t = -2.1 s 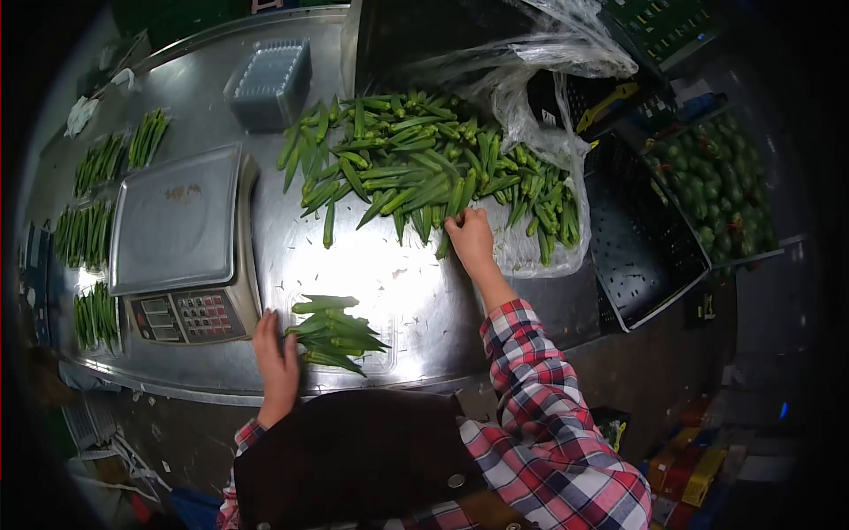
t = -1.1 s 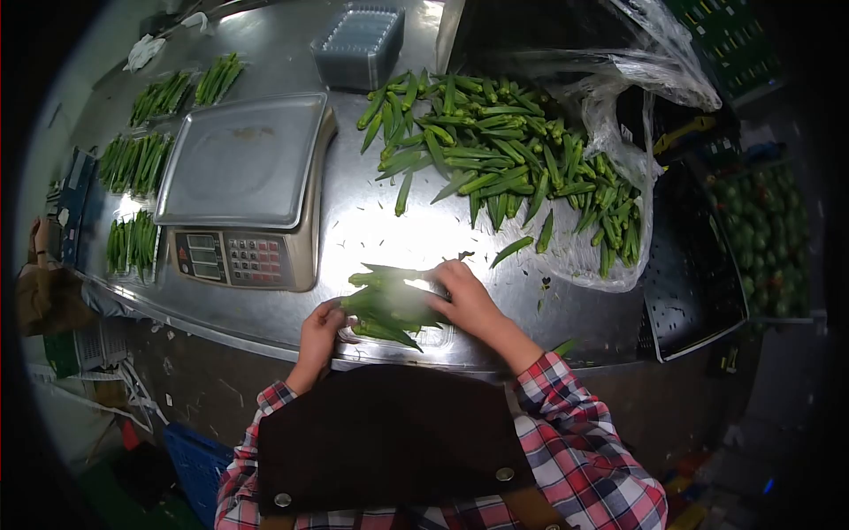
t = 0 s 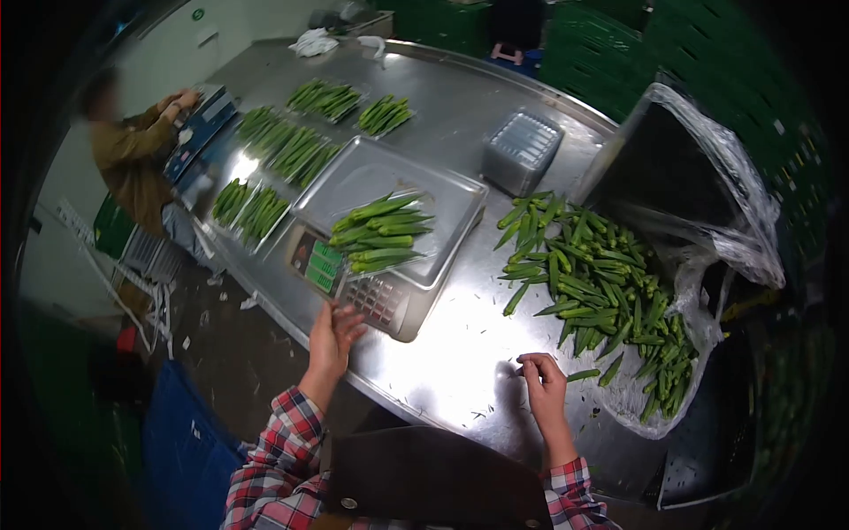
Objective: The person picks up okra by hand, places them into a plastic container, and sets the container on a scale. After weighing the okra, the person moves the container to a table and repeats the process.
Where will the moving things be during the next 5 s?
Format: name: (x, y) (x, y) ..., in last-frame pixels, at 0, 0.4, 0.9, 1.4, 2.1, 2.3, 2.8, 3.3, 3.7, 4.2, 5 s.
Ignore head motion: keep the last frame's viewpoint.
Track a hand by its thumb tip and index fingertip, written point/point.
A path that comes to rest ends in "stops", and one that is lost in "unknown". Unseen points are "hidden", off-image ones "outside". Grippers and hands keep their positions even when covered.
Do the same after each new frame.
clear plastic okra tray: (382, 233) (382, 233) (370, 234) (299, 211) (210, 183) stops
clear plastic okra tray: hidden hidden hidden hidden hidden hidden (520, 137) (452, 389) (454, 380) (457, 389) (457, 389)
left hand: (325, 304)/(340, 301) (319, 333)/(340, 334) (348, 266)/(361, 271) (267, 247)/(281, 241) (206, 202)/(211, 204) (199, 197)/(205, 207) (220, 185)/(226, 180) (384, 381)/(408, 366) (427, 402)/(438, 386) (500, 304)/(507, 304) (500, 282)/(499, 268)
right hand: (528, 364)/(524, 361) (505, 343)/(501, 337) (369, 212)/(375, 189) (358, 208)/(363, 187) (513, 165)/(518, 145) (537, 177)/(537, 162) (538, 174)/(543, 163) (463, 441)/(463, 422) (555, 385)/(563, 378) (545, 209)/(554, 202) (554, 207)/(555, 206)

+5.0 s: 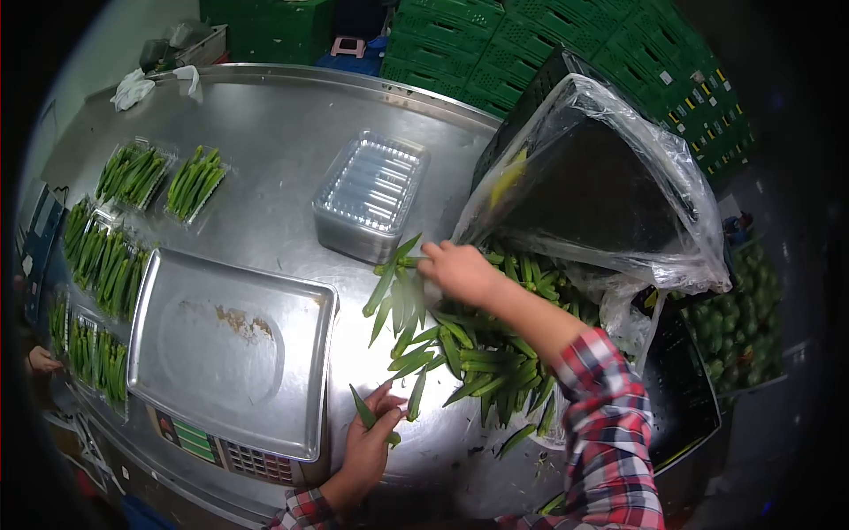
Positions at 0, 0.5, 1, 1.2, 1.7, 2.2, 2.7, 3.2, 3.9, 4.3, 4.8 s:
clear plastic okra tray: (395, 505) (395, 505) (395, 505) (395, 505) (395, 505) (395, 505) (395, 505) (376, 514) (388, 501) stops
bunch of okra pods: (370, 413) (383, 422) (385, 418) (379, 424) (395, 420) (390, 443) (410, 510) hidden hidden hidden hidden
handful of okra pods: hidden hidden hidden hidden (403, 297) (399, 295) (395, 311) (379, 520) hidden hidden hidden
handful of okra pods: hidden hidden hidden hidden hidden hidden hidden hidden (412, 377) (409, 358) (378, 297)
left hand: (395, 415)/(386, 387) (383, 409)/(387, 392) (385, 407)/(387, 392) (376, 414)/(384, 400) (392, 413)/(397, 388) (393, 439)/(402, 416) (396, 523)/(407, 498) outside/(339, 500) (376, 527)/(390, 512) (359, 469)/(356, 454) (354, 463)/(351, 458)
right hand: (434, 276)/(435, 271) (421, 269)/(422, 263) (412, 255)/(410, 241) (419, 266)/(419, 260) (414, 348)/(421, 336) (383, 310)/(413, 273) (395, 336)/(405, 281) (396, 525)/(369, 493) (387, 416)/(390, 410) (403, 369)/(396, 358) (371, 308)/(385, 293)

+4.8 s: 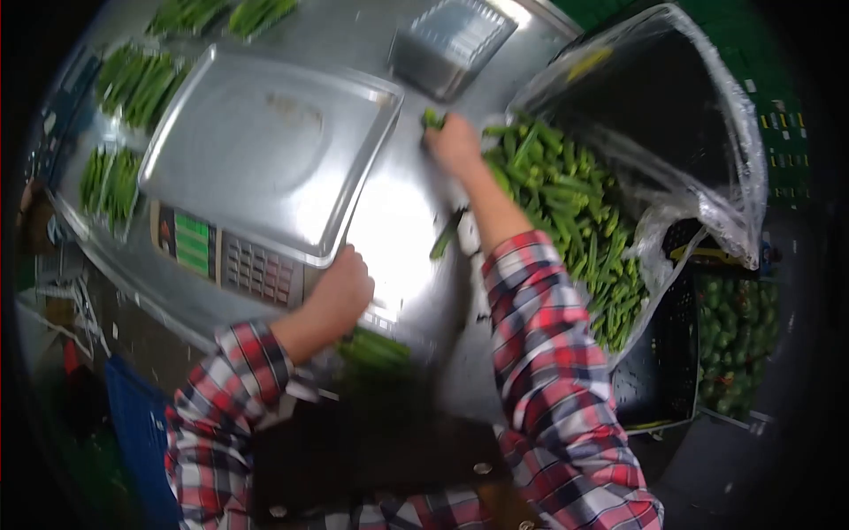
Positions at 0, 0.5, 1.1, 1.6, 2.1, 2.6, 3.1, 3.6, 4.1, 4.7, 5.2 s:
clear plastic okra tray: (375, 355) (375, 355) (380, 350) (378, 347) (381, 354) (378, 354) (382, 355) (396, 276) (292, 208) stops
handful of okra pods: (436, 126) (474, 327) (369, 366) hidden hidden hidden hidden hidden hidden hidden hidden
left hand: (360, 294)/(358, 289) (363, 337)/(378, 329) (349, 388)/(345, 355) (368, 382)/(384, 372) (344, 365)/(344, 346) (321, 353)/(310, 327) (320, 353)/(320, 331) (285, 322)/(269, 284) (222, 296)/(203, 262) (275, 358)/(270, 342) (295, 365)/(295, 356)
right hand: (425, 135)/(443, 127) (466, 326)/(463, 313) (372, 386)/(377, 365) (455, 215)/(472, 210) (498, 197)/(508, 197) (436, 354)/(448, 336) (435, 369)/(446, 370) (478, 284)/(478, 284) (504, 177)/(504, 177) (485, 167)/(499, 161) (295, 155)/(295, 132)

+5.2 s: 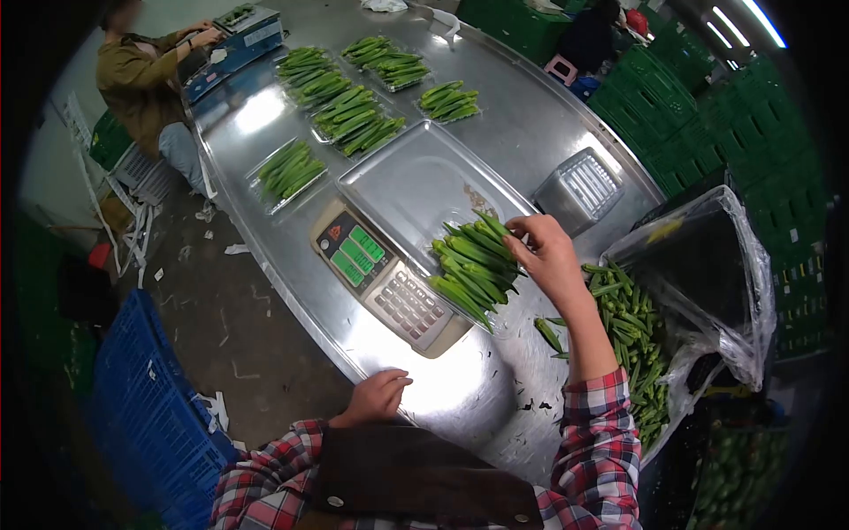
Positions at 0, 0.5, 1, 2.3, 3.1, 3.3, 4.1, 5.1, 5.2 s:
clear plastic okra tray: (478, 268) (478, 268) (469, 281) (246, 127) (253, 130) stops
clear plastic okra tray: hidden hidden hidden (575, 175) (576, 326) (496, 429) (492, 402) stops
bunch of okra pods: hidden hidden hidden hidden hidden hidden (602, 331) (562, 373) (567, 371)
left hand: (399, 387)/(405, 380) (409, 281)/(402, 263) (414, 293)/(406, 271) (235, 150)/(234, 163) (412, 368)/(443, 362) (463, 425)/(491, 433) (535, 416)/(539, 409) (570, 369)/(571, 365) (575, 369)/(577, 362)
right hand: (511, 241)/(516, 227) (541, 269)/(547, 265) (513, 326)/(506, 320) (578, 204)/(579, 200) (569, 396)/(576, 386) (485, 474)/(495, 461) (596, 346)/(606, 330) (632, 354)/(642, 345) (649, 360)/(658, 355)

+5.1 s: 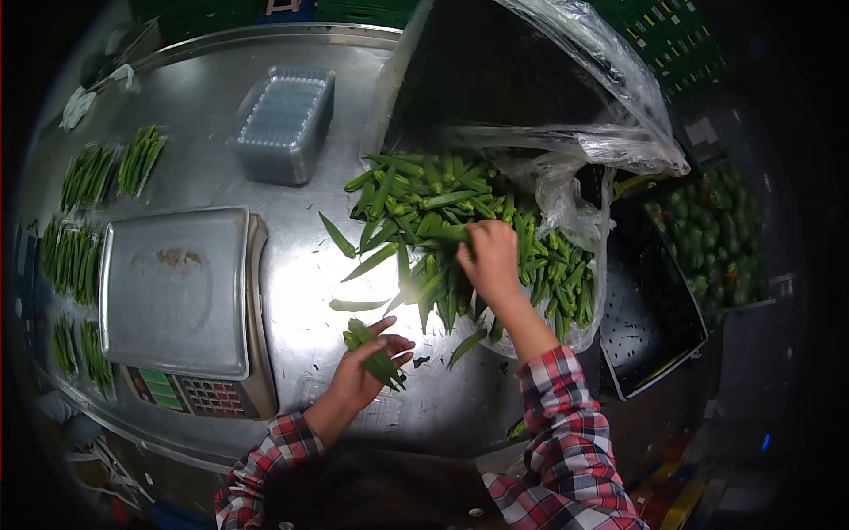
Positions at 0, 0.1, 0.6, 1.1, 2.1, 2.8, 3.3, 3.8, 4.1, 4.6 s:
bunch of okra pods: (374, 355) (377, 350) (375, 349) (377, 331) (360, 417) (327, 410) (327, 410) hidden hidden hidden
handful of okra pods: hidden hidden hidden hidden (440, 282) (395, 408) (352, 417) (341, 423) stops
few okra pods: hidden hidden hidden hidden (359, 307) (359, 307) (359, 307) (351, 311) (343, 361) (282, 446)
left hand: (384, 340)/(393, 322) (389, 335)/(397, 315) (382, 337)/(385, 317) (382, 323)/(389, 298) (356, 426)/(370, 394) (382, 363)/(401, 363) (370, 423)/(375, 402) (353, 318)/(361, 301) (336, 368)/(342, 346) (288, 452)/(284, 419)
right hand: (467, 247)/(470, 228) (490, 244)/(499, 229) (473, 260)/(461, 241) (446, 247)/(438, 216) (454, 298)/(437, 273) (409, 431)/(388, 418) (455, 288)/(447, 273) (420, 285)/(421, 276) (378, 271)/(378, 259) (334, 241)/(341, 229)

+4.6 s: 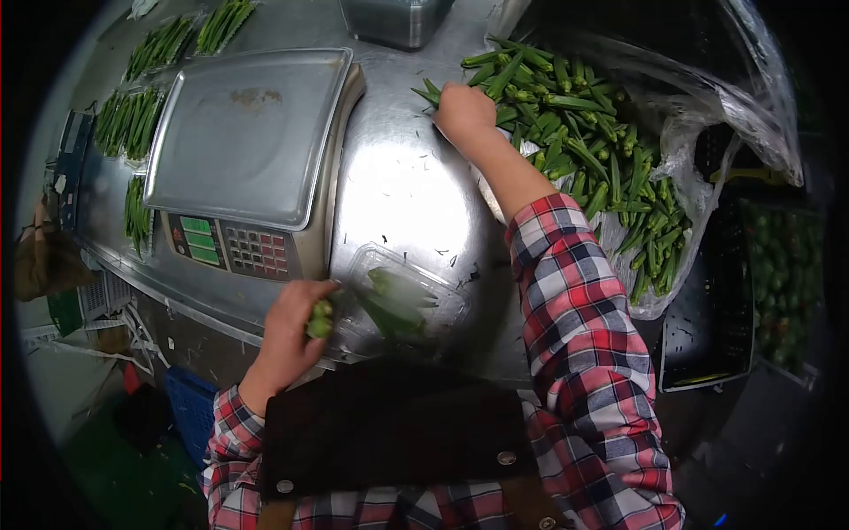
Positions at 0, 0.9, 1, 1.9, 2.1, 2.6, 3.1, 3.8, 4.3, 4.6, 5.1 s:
clear plastic okra tray: (401, 302) (395, 326) (395, 327) (397, 312) (401, 315) (397, 269) (269, 156) stops
single okra pod: hidden hidden hidden hidden hidden hidden hidden hidden (462, 115) (456, 114) (271, 142)
left hand: (324, 327)/(333, 285) (371, 339)/(349, 282) (370, 343)/(348, 289) (338, 309)/(336, 295) (339, 310)/(336, 297) (287, 308)/(291, 285) (275, 320)/(279, 307) (303, 339)/(301, 335) stops
right hand: (440, 111)/(450, 101) (415, 334)/(415, 313) (414, 337)/(418, 320) (446, 306)/(457, 292) (468, 323)/(479, 316) (493, 292)/(494, 286) (410, 143)/(415, 135) (509, 104)/(514, 97) (447, 173)/(452, 172) (456, 128)/(453, 116) (256, 84)/(283, 82)

